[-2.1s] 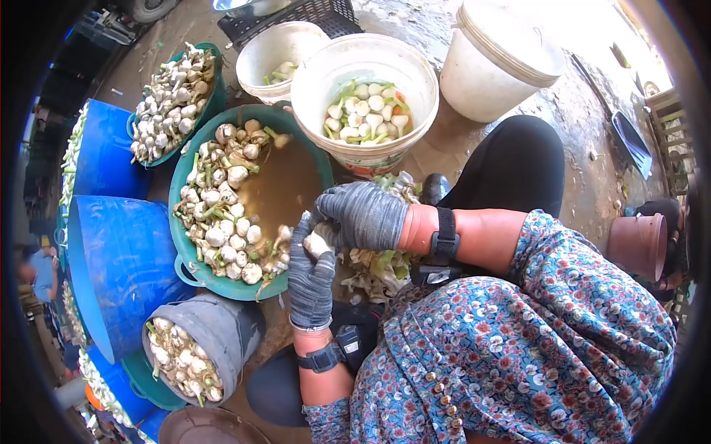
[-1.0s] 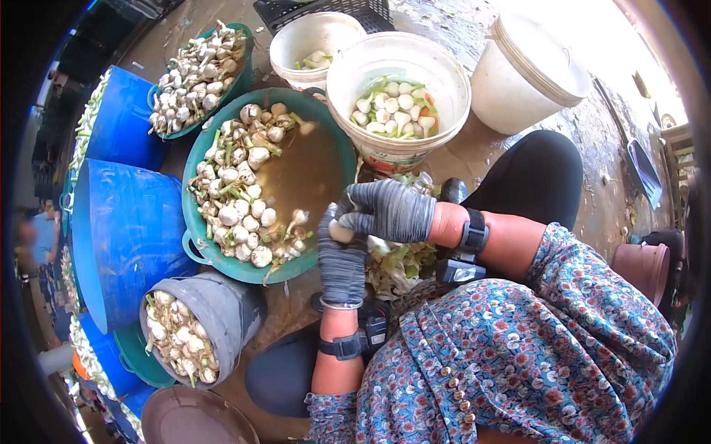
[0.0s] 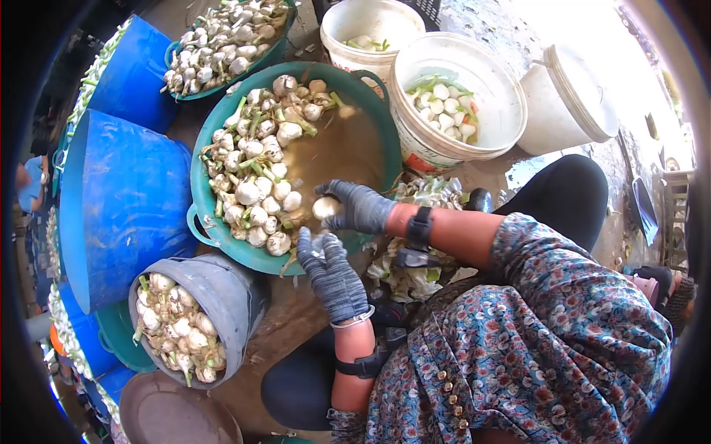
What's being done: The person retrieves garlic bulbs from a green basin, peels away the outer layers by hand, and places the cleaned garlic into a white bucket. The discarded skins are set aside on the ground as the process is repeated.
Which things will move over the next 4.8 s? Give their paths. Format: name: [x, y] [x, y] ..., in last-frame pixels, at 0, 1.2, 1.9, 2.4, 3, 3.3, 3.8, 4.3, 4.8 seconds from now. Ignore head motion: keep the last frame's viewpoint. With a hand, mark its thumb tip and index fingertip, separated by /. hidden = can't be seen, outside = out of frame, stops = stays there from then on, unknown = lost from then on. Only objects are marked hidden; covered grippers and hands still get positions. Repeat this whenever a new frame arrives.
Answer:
garlic bulb with green stem: [325, 208] [399, 219] [414, 239] [417, 236] [391, 224] [398, 214] [397, 209] [422, 217] hidden
left hand: [327, 237]/[306, 230] [411, 226]/[394, 201] [433, 246]/[415, 209] [432, 249]/[424, 198] [399, 226]/[386, 198] [410, 225]/[386, 195] [401, 218]/[383, 195] [435, 229]/[413, 201] [387, 237]/[358, 208]
right hand: [325, 225]/[322, 193] [440, 167]/[442, 168] [433, 229]/[433, 217] [429, 213]/[429, 208] [437, 216]/[435, 205] [419, 238]/[412, 239] [438, 201]/[433, 190] [439, 160]/[433, 180] [443, 83]/[421, 88]

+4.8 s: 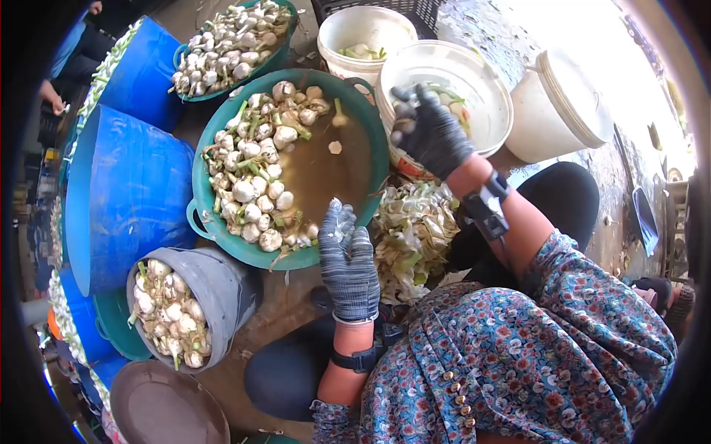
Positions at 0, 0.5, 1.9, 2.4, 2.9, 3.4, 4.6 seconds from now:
garlic bulb with green stem: hidden [282, 204] [378, 215] [382, 234] [387, 237] [368, 246] [388, 223]
left hand: [359, 231]/[334, 204] [309, 244]/[299, 228] [364, 220]/[360, 200] [388, 243]/[359, 200] [390, 246]/[375, 206] [340, 224]/[359, 225] [396, 228]/[380, 218]
right hand: [417, 87]/[397, 92] [279, 211]/[287, 192] [400, 186]/[401, 194] [399, 226]/[397, 214] [409, 233]/[402, 219] [396, 250]/[389, 221] [413, 230]/[410, 216]

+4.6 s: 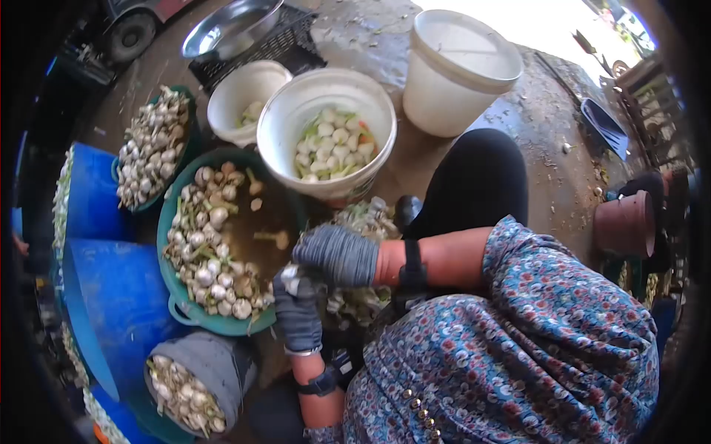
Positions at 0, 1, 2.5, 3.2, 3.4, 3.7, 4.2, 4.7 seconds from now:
garlic bulb with green stem: [293, 275] [276, 137] hidden hidden hidden hidden hidden hidden
large garlic bulb with green stem: [280, 239] [280, 239] [280, 270] [282, 274] [271, 278] [277, 274] [267, 279] [272, 282]
left hand: [303, 277]/[292, 270] [243, 302]/[225, 294] [285, 280]/[264, 266] [279, 287]/[261, 268] [267, 292]/[256, 269] [284, 281]/[263, 268] [262, 295]/[249, 272] [257, 294]/[259, 271]
right hand: [313, 275]/[305, 265] [281, 164]/[274, 185] [291, 253]/[299, 250] [290, 238]/[296, 235] [300, 213]/[307, 210] [299, 264]/[295, 256] [305, 208]/[315, 204] [301, 200]/[309, 199]

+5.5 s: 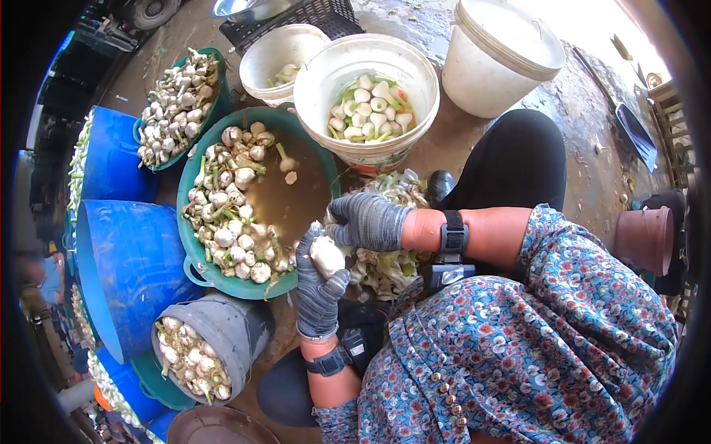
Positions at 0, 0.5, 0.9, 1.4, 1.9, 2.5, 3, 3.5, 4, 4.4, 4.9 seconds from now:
large garlic bulb with green stem: [325, 255] [331, 255] [309, 262] [311, 259] [299, 238] [306, 236] [306, 233] [313, 231] [316, 226] [320, 231] [322, 246]
left hand: [345, 265]/[309, 228] [336, 261]/[319, 232] [298, 253]/[286, 246] [294, 246]/[295, 234] [302, 249]/[287, 243] [300, 251]/[288, 242] [296, 244]/[289, 223] [326, 243]/[300, 221] [319, 236]/[298, 220] [324, 239]/[300, 218] [335, 252]/[304, 222]
right hand: [330, 234]/[337, 226] [329, 227]/[338, 223] [348, 255]/[341, 252] [317, 247]/[310, 235] [334, 248]/[324, 234] [328, 240]/[328, 226] [329, 229]/[333, 220] [333, 228]/[343, 220] [336, 228]/[341, 217] [338, 223]/[341, 207] [335, 234]/[340, 230]

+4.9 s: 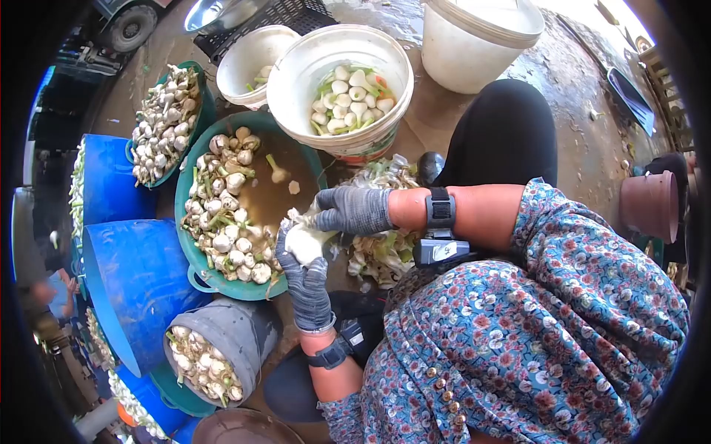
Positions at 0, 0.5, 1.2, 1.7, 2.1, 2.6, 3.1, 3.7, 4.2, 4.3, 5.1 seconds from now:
large garlic bulb with green stem: [304, 242] [311, 245] [292, 237] [311, 223] [331, 250] [297, 250] [296, 238] [292, 236] [333, 3] outside hidden
garlic bulb with green stem: [279, 174] [279, 174] [279, 174] [279, 174] [279, 174] [279, 174] [279, 174] [279, 174] [279, 174] [279, 174] [273, 215]
left hand: [317, 247]/[286, 221] [322, 250]/[295, 226] [283, 235]/[281, 216] [317, 223]/[303, 210] [341, 253]/[322, 217] [273, 252]/[270, 224] [279, 252]/[275, 250] [278, 252]/[274, 245] [261, 264]/[253, 253] [268, 263]/[261, 251] [266, 255]/[256, 249]
right hand: [315, 230]/[322, 225] [313, 220]/[326, 218] [328, 193]/[340, 187] [324, 211]/[330, 204] [325, 165]/[332, 158] [321, 251]/[342, 259] [324, 242]/[325, 226] [318, 248]/[319, 233] [352, 39]/[329, 45] outside [282, 225]/[274, 208]

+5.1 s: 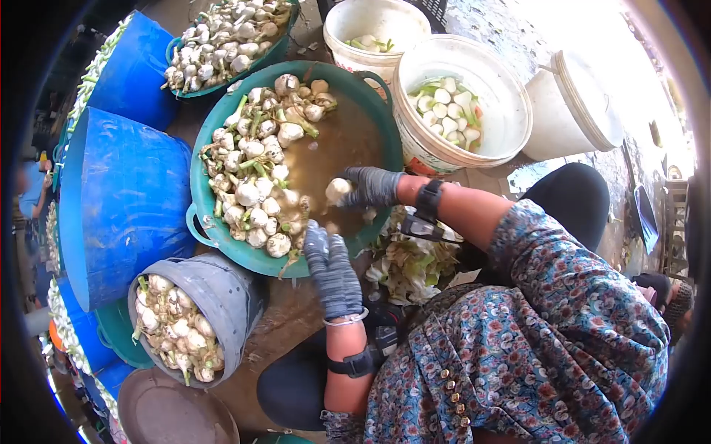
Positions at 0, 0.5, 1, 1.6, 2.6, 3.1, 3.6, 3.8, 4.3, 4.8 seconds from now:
garlic bulb with green stem: [339, 191] [390, 217] [404, 229] [410, 253] [417, 254] [419, 247] [451, 115] hidden hidden hidden
small garlic bulb: hidden hidden hidden hidden hidden hidden [341, 233] [341, 233] [328, 214] [388, 227]
left hand: [332, 236]/[314, 223] [380, 223]/[360, 204] [405, 239]/[388, 216] [415, 258]/[394, 214] [432, 264]/[405, 219] [426, 260]/[409, 221] [329, 258]/[293, 237] [273, 281]/[250, 267] [314, 259]/[289, 241] [386, 234]/[370, 212]
right hand: [345, 206]/[337, 183] [427, 223]/[420, 199] [433, 228]/[434, 216] [431, 247]/[425, 235] [427, 236]/[428, 226] [427, 214]/[430, 207] [467, 133]/[442, 152] [355, 168]/[358, 174] [318, 215]/[335, 229] [413, 218]/[409, 211]

